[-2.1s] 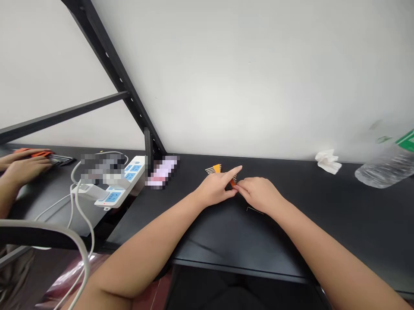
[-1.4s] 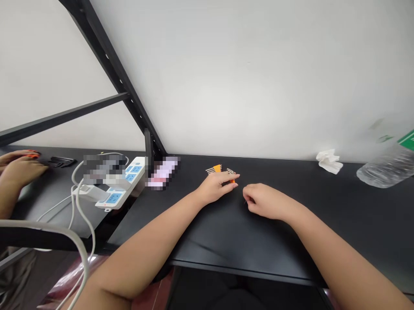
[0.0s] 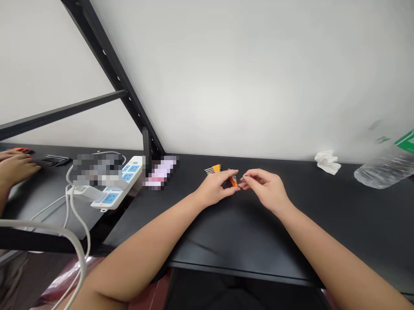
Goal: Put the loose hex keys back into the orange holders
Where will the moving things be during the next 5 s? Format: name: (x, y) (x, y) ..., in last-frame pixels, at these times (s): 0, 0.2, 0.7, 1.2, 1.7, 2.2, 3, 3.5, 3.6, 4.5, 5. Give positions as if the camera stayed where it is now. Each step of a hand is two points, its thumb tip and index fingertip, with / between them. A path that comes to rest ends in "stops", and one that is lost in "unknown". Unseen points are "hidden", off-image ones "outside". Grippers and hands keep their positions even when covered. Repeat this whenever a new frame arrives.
orange hex key holder: (234, 182) (234, 182) (235, 183) (236, 187) (252, 182) hidden hidden (258, 178) stops
orange hex key holder: (216, 169) (216, 169) (216, 169) (216, 169) (217, 170) (231, 182) (232, 182) (233, 187) (233, 187) (231, 186) (226, 187)
bunch of metal hex keys: (209, 171) (209, 171) (209, 171) (209, 171) (216, 177) (224, 184) (239, 181) (239, 187) stops
left hand: (238, 189)/(238, 172) (238, 189)/(239, 173) (237, 189)/(240, 172) (237, 193)/(246, 175) (222, 178)/(220, 164) (235, 192)/(234, 180) (236, 192)/(235, 182) (235, 196)/(235, 188) (235, 196)/(235, 188) (234, 196)/(233, 188) (229, 197)/(227, 192)
right hand: (245, 177)/(243, 179) (244, 177)/(243, 178) (243, 183)/(240, 189) (242, 190)/(246, 198) (254, 179)/(254, 178) (238, 184)/(236, 176) (238, 181)/(243, 191) (238, 180)/(237, 193) (238, 181)/(237, 195) (239, 193)/(245, 194) (240, 189)/(245, 194)

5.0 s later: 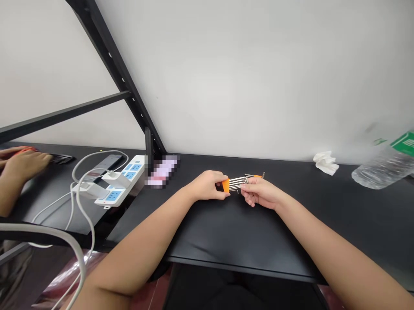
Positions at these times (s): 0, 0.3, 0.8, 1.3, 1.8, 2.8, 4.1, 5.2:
orange hex key holder: (257, 177) (257, 177) (257, 177) (260, 167) (263, 170) stops
bunch of metal hex keys: (237, 183) (238, 189) (240, 195) (240, 195) (240, 195) (240, 200) (235, 200) (238, 192)
large metal hex key: hidden (237, 182) (238, 182) (238, 182) (247, 175) hidden hidden hidden
left hand: (229, 195)/(227, 190) (224, 195)/(219, 191) (224, 195)/(219, 191) (225, 196)/(221, 191) (225, 195)/(221, 190) (232, 195)/(228, 189) (226, 187)/(226, 177) (227, 188)/(226, 180)
right hand: (240, 187)/(244, 193) (239, 185)/(246, 196) (251, 186)/(258, 191) (253, 178)/(249, 173) (257, 180)/(252, 180) (239, 192)/(236, 193) (236, 204)/(236, 198) (245, 197)/(246, 202)

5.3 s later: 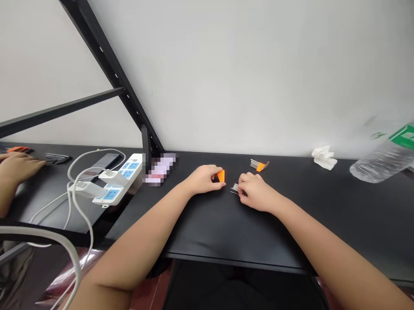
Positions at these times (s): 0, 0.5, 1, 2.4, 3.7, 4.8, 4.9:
orange hex key holder: (221, 177) (221, 176) (222, 177) (229, 180) (228, 181) (226, 177) (225, 177)
large metal hex key: hidden hidden (244, 187) (238, 176) (235, 177) hidden hidden
left hand: (225, 185)/(224, 177) (224, 185)/(224, 176) (224, 185)/(226, 176) (231, 191)/(234, 182) (231, 191)/(234, 180) (229, 185)/(229, 178) (230, 185)/(230, 178)
right hand: (242, 194)/(243, 198) (246, 193)/(246, 193) (257, 192)/(256, 192) (244, 179)/(238, 179) (244, 179)/(237, 181) (250, 192)/(251, 193) (251, 193)/(252, 193)

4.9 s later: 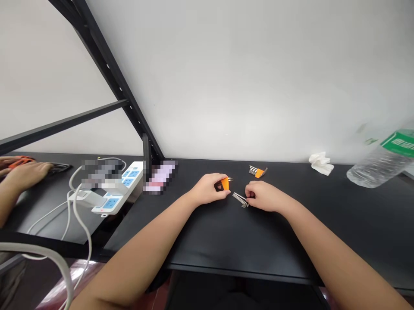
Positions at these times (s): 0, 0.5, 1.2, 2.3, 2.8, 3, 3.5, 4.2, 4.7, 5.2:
metal hex key: (241, 197) (236, 184) (236, 185) hidden hidden hidden hidden hidden hidden hidden
metal hex key: hidden hidden hidden (241, 196) (236, 186) (236, 187) (236, 188) hidden hidden hidden
right hand: (251, 200)/(252, 200) (248, 188)/(243, 189) (246, 187)/(239, 189) (252, 200)/(251, 201) (246, 189)/(245, 191) (245, 188)/(246, 193) (246, 188)/(246, 194) (239, 191)/(242, 191) (243, 200)/(247, 202) (248, 194)/(247, 198)

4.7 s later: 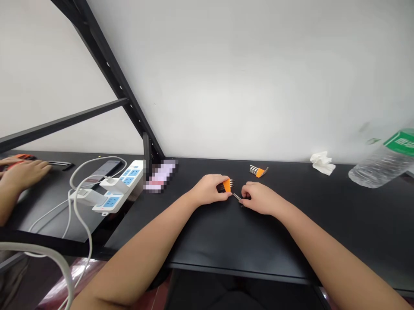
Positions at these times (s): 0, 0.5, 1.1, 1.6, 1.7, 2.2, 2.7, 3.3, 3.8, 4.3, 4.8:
right hand: (243, 200)/(247, 202) (248, 194)/(247, 197) (251, 198)/(248, 198) (249, 197)/(248, 196) (247, 194)/(246, 194) (246, 190)/(244, 194) (246, 188)/(243, 195) (239, 190)/(238, 192) (247, 193)/(247, 196) (249, 197)/(251, 199) (254, 196)/(253, 199)

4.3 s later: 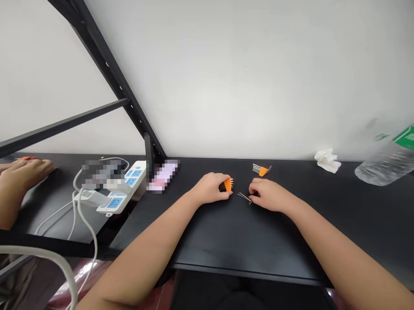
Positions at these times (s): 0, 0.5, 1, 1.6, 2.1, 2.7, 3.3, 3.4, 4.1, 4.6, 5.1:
thin metal hex key: (245, 196) (248, 192) (239, 188) (239, 190) (239, 190) (239, 190) hidden hidden hidden hidden hidden
small metal hex key: (244, 197) (244, 197) (244, 197) (244, 197) (244, 197) (244, 197) (240, 195) (240, 195) (240, 192) (236, 190) (235, 188)
left hand: (231, 193)/(232, 181) (231, 193)/(232, 182) (233, 193)/(235, 182) (234, 195)/(235, 184) (235, 195)/(236, 185) (235, 195)/(236, 185) (235, 196)/(235, 189) (235, 195)/(235, 186) (233, 192)/(234, 185) stops
right hand: (252, 196)/(255, 198) (257, 196)/(257, 198) (249, 192)/(249, 195) (245, 191)/(248, 197) (246, 191)/(248, 198) (246, 191)/(246, 198) (243, 195)/(241, 194) (244, 196)/(244, 195) (249, 197)/(243, 198) (246, 194)/(235, 195) (247, 193)/(236, 193)

